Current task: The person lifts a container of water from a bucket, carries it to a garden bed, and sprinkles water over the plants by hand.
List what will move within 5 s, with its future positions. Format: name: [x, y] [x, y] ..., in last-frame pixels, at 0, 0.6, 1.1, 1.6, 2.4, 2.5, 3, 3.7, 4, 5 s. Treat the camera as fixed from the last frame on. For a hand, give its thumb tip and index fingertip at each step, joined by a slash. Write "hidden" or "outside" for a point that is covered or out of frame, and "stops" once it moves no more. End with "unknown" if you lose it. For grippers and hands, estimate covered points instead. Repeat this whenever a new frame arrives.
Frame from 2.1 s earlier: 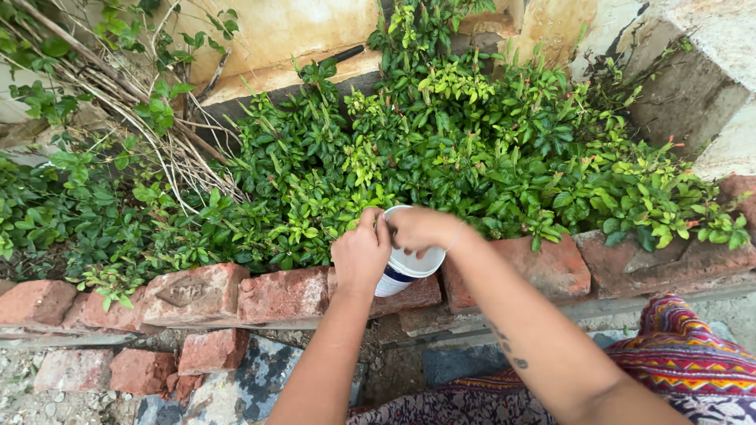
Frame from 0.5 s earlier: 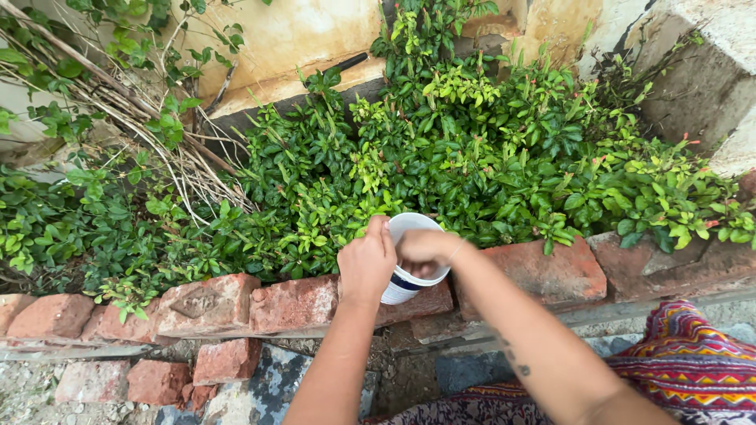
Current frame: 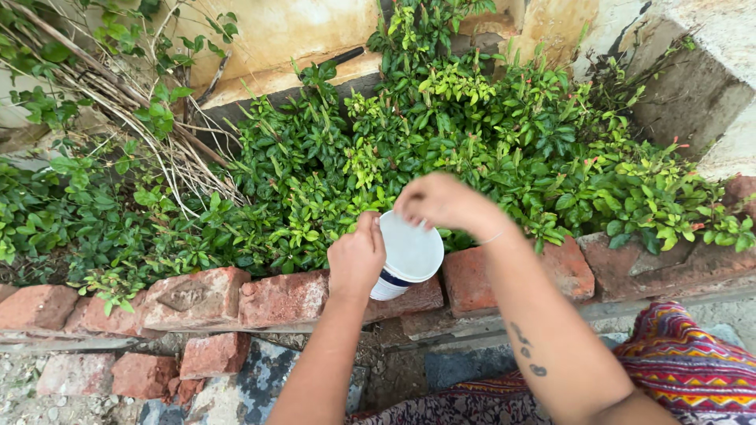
white plastic container with blue band: [404, 255] [405, 256] [406, 253] [413, 250] [402, 248] [399, 247] [405, 242] [421, 242] [435, 244] [409, 252]
left hand: [376, 221]/[376, 221] [380, 226]/[376, 223] [380, 224]/[377, 220] [393, 228]/[385, 214] [369, 240]/[364, 218] [363, 240]/[360, 217] [369, 239]/[364, 211] [395, 212]/[395, 214] [423, 214]/[420, 213] [392, 214]/[391, 208]
right hand: [407, 209]/[401, 213] [393, 244]/[396, 255] [400, 222]/[403, 224] [394, 250]/[395, 251] [397, 235]/[396, 231] [388, 246]/[384, 236] [403, 249]/[409, 242] [432, 221]/[433, 218] [422, 257]/[414, 249] [416, 246]/[407, 241]

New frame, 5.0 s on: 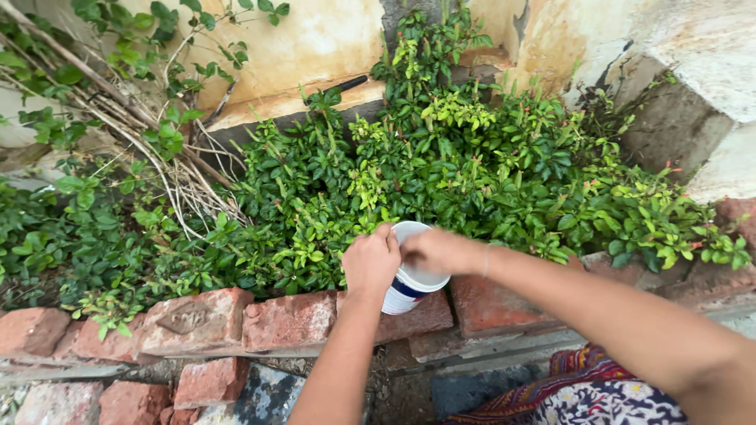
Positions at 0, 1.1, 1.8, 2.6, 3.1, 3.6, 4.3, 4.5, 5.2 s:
white plastic container with blue band: [409, 269] [417, 268] [419, 268] [426, 266] [407, 267] [414, 269] [414, 270] [416, 270] [423, 270]
left hand: [392, 232]/[391, 227] [400, 226]/[398, 226] [395, 224]/[393, 229] [408, 230]/[405, 230] [376, 228]/[376, 234] [391, 233]/[390, 235] [388, 232]/[386, 239] [388, 233]/[386, 238] [400, 233]/[398, 235]
right hand: [414, 264]/[406, 260] [412, 262]/[399, 240] [409, 228]/[425, 232] [397, 264]/[388, 271] [453, 170]/[442, 168] [407, 254]/[402, 255] [436, 192]/[431, 206] [438, 197]/[431, 191] [406, 259]/[407, 266]

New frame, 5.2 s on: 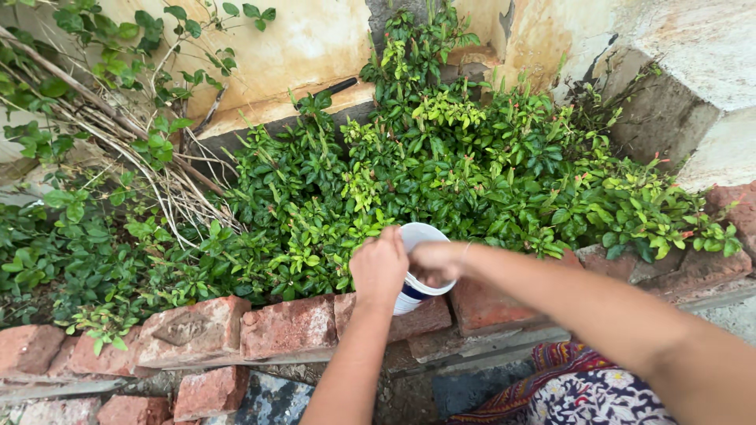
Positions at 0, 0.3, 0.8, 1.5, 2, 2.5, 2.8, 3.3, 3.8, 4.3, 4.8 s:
white plastic container with blue band: [421, 269] [414, 268] [413, 268] [415, 265] [408, 269] [426, 268] [418, 268] [416, 263] [421, 268] [413, 267] [405, 269]
left hand: [396, 232]/[394, 233] [386, 228]/[384, 231] [389, 228]/[388, 230] [389, 229]/[387, 232] [382, 231]/[379, 235] [406, 233]/[403, 235] [392, 229]/[390, 232] [389, 223]/[386, 228] [399, 235]/[396, 235] [386, 229]/[385, 233] [387, 232]/[381, 231]
right hand: [402, 258]/[404, 265] [449, 171]/[439, 181] [409, 261]/[405, 258] [412, 203]/[422, 207] [422, 213]/[414, 211] [396, 275]/[395, 272] [406, 239]/[416, 243] [453, 179]/[446, 161] [403, 270]/[403, 269] [408, 231]/[411, 240] [413, 286]/[405, 269]

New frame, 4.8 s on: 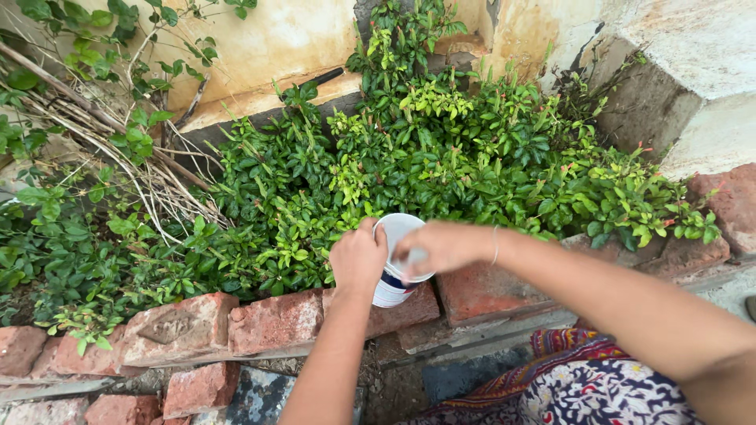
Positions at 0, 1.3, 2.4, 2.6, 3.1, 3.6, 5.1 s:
white plastic container with blue band: [399, 262] [510, 242] [530, 230] [534, 234] [506, 241] [533, 238] [495, 217]
left hand: [380, 225]/[374, 225] [432, 208]/[443, 206] [453, 209]/[455, 198] [453, 208]/[443, 183] [425, 224]/[434, 216] [443, 209]/[444, 185] [516, 252]/[461, 182]
right hand: [407, 280]/[399, 263] [520, 256]/[483, 244] [550, 246]/[510, 239] [548, 245]/[515, 229] [516, 253]/[486, 255] [540, 251]/[512, 236] [490, 227]/[475, 213]

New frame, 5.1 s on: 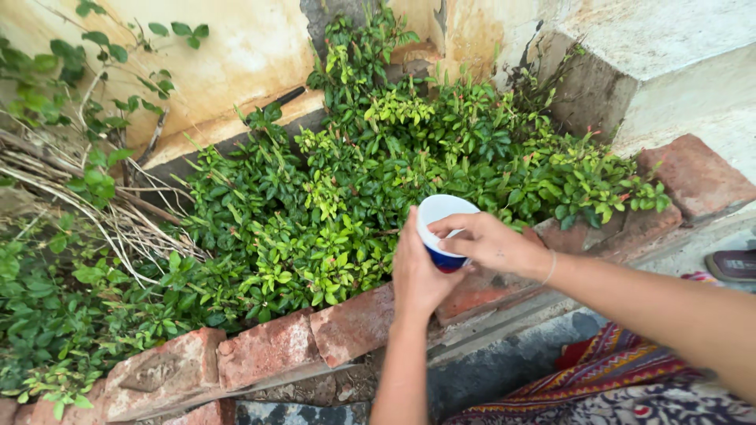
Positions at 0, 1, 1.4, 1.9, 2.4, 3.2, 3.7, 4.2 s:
white plastic container with blue band: [448, 235] [340, 293] [318, 300] [320, 304] [331, 299] [339, 302] [335, 302] [332, 301]
left hand: [473, 268]/[408, 206] [344, 331]/[305, 274] [335, 335]/[277, 283] [338, 340]/[278, 285] [348, 338]/[289, 279] [352, 336]/[306, 266] [347, 340]/[305, 267] [341, 338]/[297, 266]
right hand: [444, 246]/[429, 233] [327, 312]/[326, 306] [328, 201]/[326, 205] [337, 298]/[332, 301] [327, 317]/[334, 322] [334, 305]/[326, 303] [330, 311]/[328, 321] [320, 231]/[313, 223]

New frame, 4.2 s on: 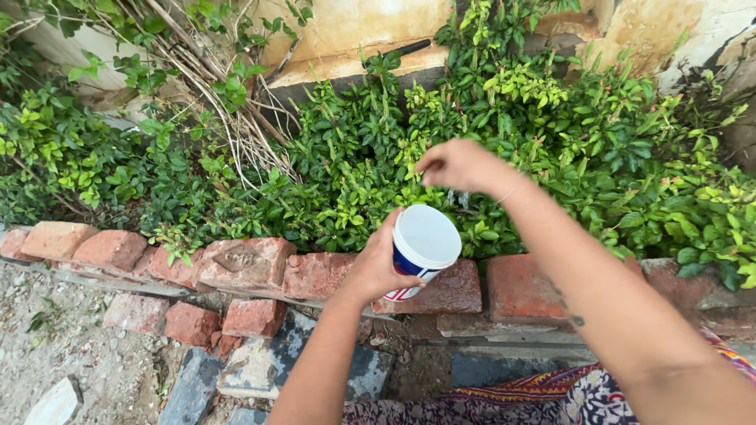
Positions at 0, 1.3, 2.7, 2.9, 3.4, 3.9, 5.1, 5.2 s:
white plastic container with blue band: [422, 251] [427, 256] [425, 252] [420, 249] [417, 245] [420, 246] [407, 243] [408, 244]
left hand: [422, 289]/[397, 207] [419, 296]/[412, 215] [426, 291]/[415, 214] [429, 280]/[405, 207] [426, 274]/[398, 198] [427, 279]/[401, 200] [416, 268]/[383, 201] [419, 270]/[385, 201]
right hand: [427, 180]/[420, 170] [401, 256]/[394, 243] [396, 272]/[388, 266] [397, 231]/[401, 234] [500, 83]/[478, 85] [436, 215]/[429, 220] [434, 145]/[447, 160] [435, 145]/[447, 166]

